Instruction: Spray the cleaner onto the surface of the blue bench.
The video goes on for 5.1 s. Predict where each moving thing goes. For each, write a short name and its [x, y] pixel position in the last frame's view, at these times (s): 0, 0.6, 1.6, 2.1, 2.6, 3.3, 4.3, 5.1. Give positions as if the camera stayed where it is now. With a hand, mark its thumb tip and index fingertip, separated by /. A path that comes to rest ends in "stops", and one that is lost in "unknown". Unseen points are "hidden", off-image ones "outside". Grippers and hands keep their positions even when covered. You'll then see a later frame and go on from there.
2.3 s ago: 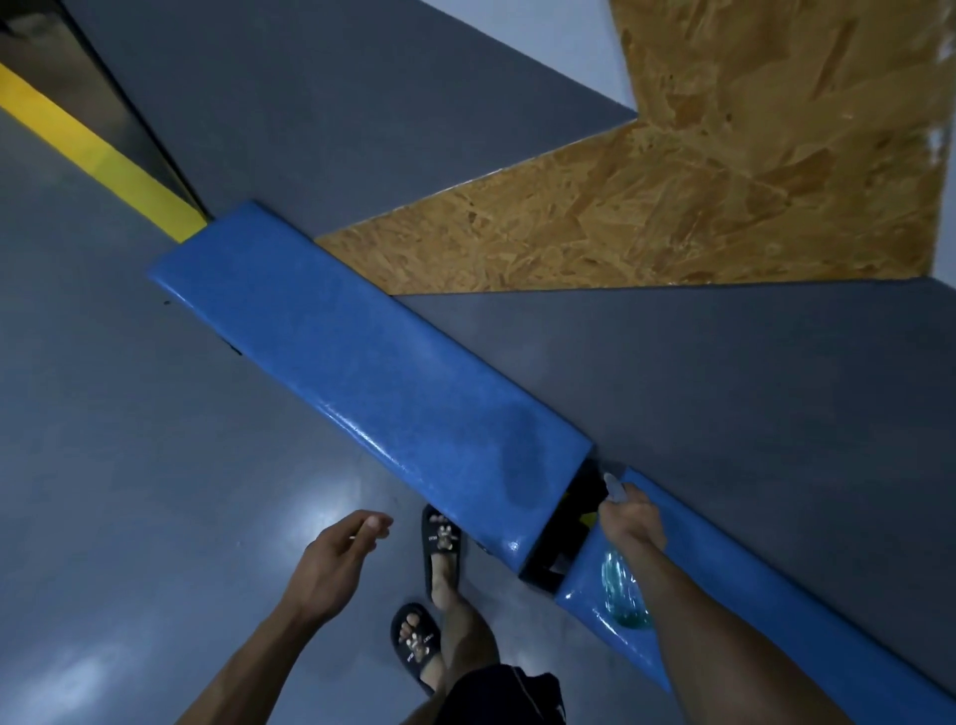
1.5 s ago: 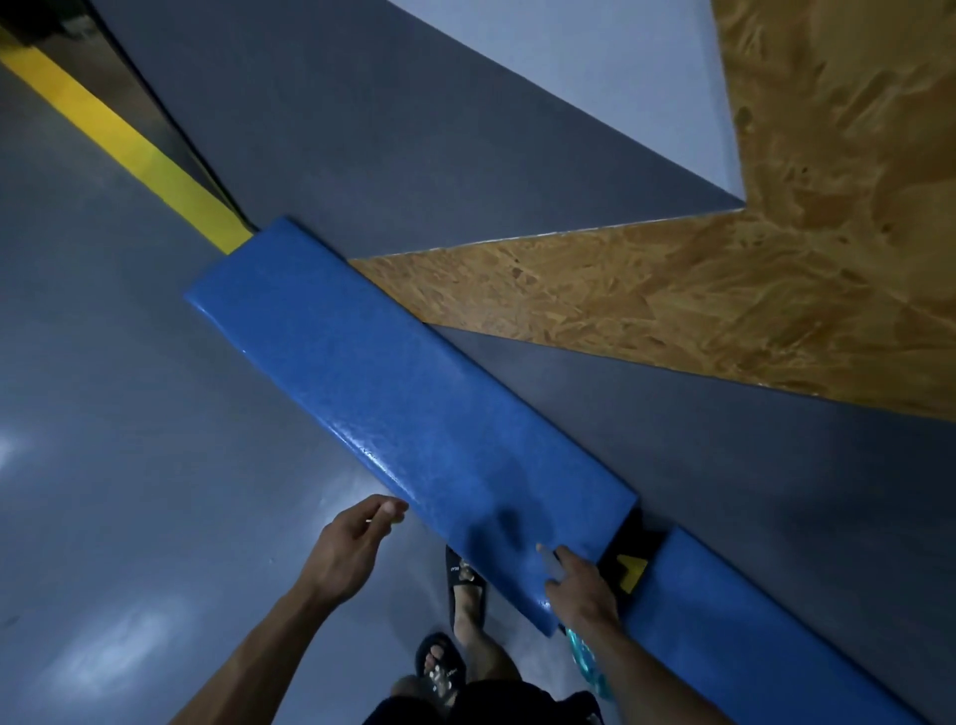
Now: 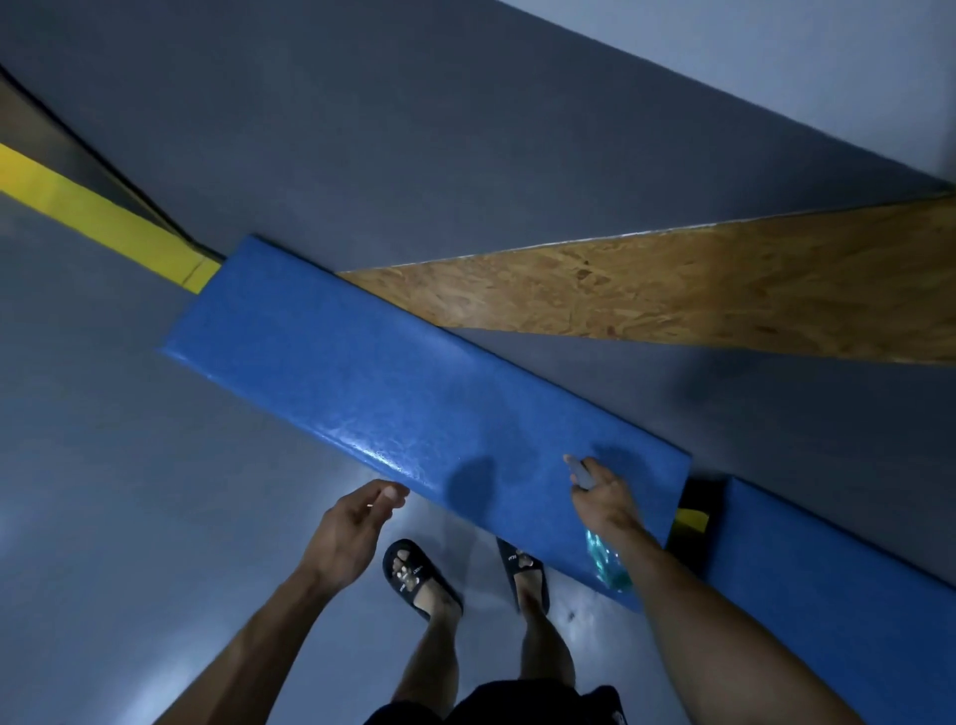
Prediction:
clear teal spray bottle: [603, 549] [520, 550] [470, 476] [490, 407] [341, 459] [304, 395] [289, 324] [241, 288]
left hand: [391, 487]/[407, 493] [299, 509]/[320, 512] [266, 423]/[275, 415] [257, 397]/[273, 396] [121, 400]/[145, 401] outside/[22, 379] [1, 290]/[31, 295] outside/[5, 275]
right hand: [578, 487]/[575, 480] [494, 490]/[492, 484] [430, 433]/[432, 429] [458, 359]/[457, 360] [302, 418]/[306, 412] [273, 340]/[281, 329] [268, 282]/[273, 278] [213, 247]/[219, 243]

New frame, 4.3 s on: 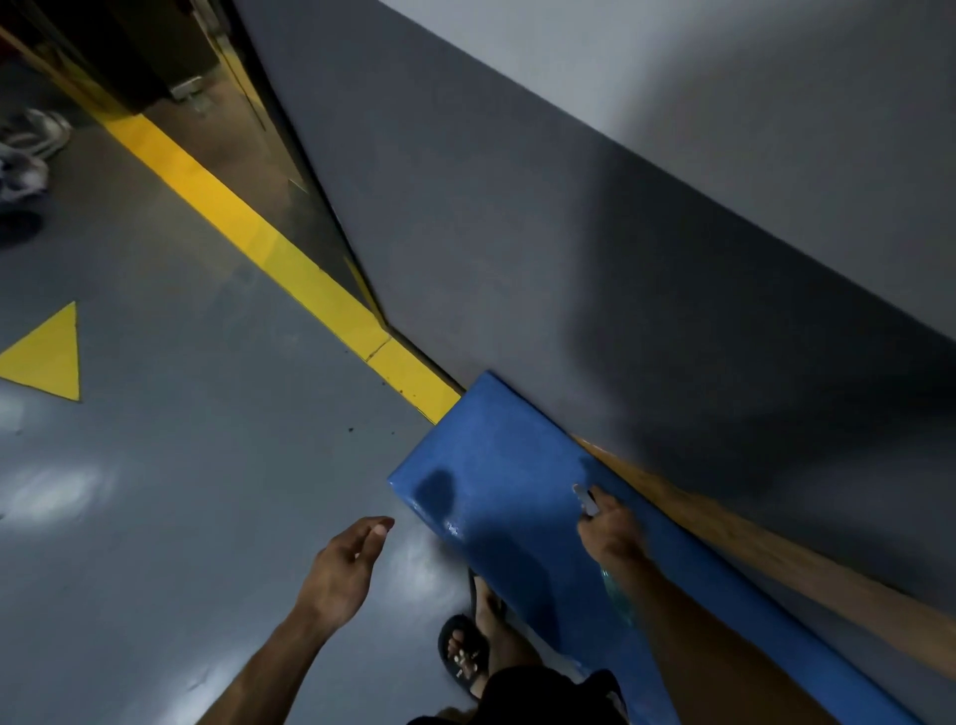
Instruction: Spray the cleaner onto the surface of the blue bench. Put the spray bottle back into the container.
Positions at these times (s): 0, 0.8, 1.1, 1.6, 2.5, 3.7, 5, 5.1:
clear teal spray bottle: [614, 580] [556, 512] [521, 557] [455, 570] [456, 587] hidden hidden hidden
left hand: [381, 526]/[395, 523] [355, 491]/[370, 490] [328, 494]/[344, 493] [259, 502]/[278, 497] [301, 469]/[317, 473] unknown
right hand: [588, 515]/[587, 503] [528, 453]/[525, 441] [484, 500]/[484, 477] [414, 504]/[425, 499] [457, 508]/[452, 484] unknown

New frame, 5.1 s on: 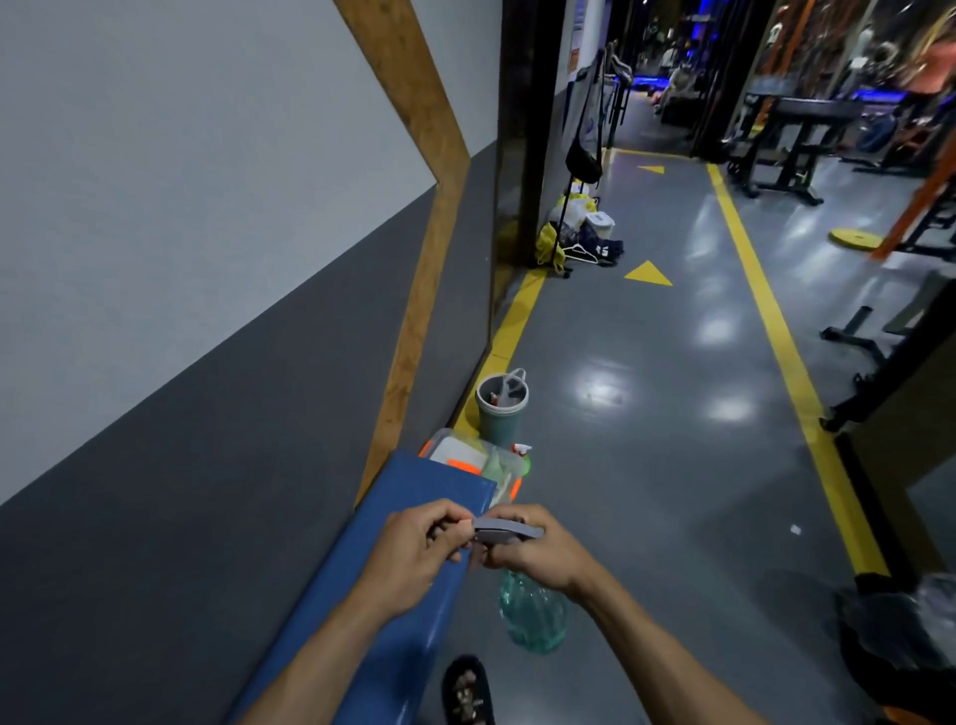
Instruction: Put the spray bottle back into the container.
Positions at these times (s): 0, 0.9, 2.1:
clear teal spray bottle: [529, 598] [488, 386] [468, 426]
left hand: [472, 524]/[477, 532] [463, 388]/[463, 378] [443, 441]/[443, 439]
right hand: [494, 562]/[480, 550] [490, 386]/[482, 382] [468, 420]/[463, 424]

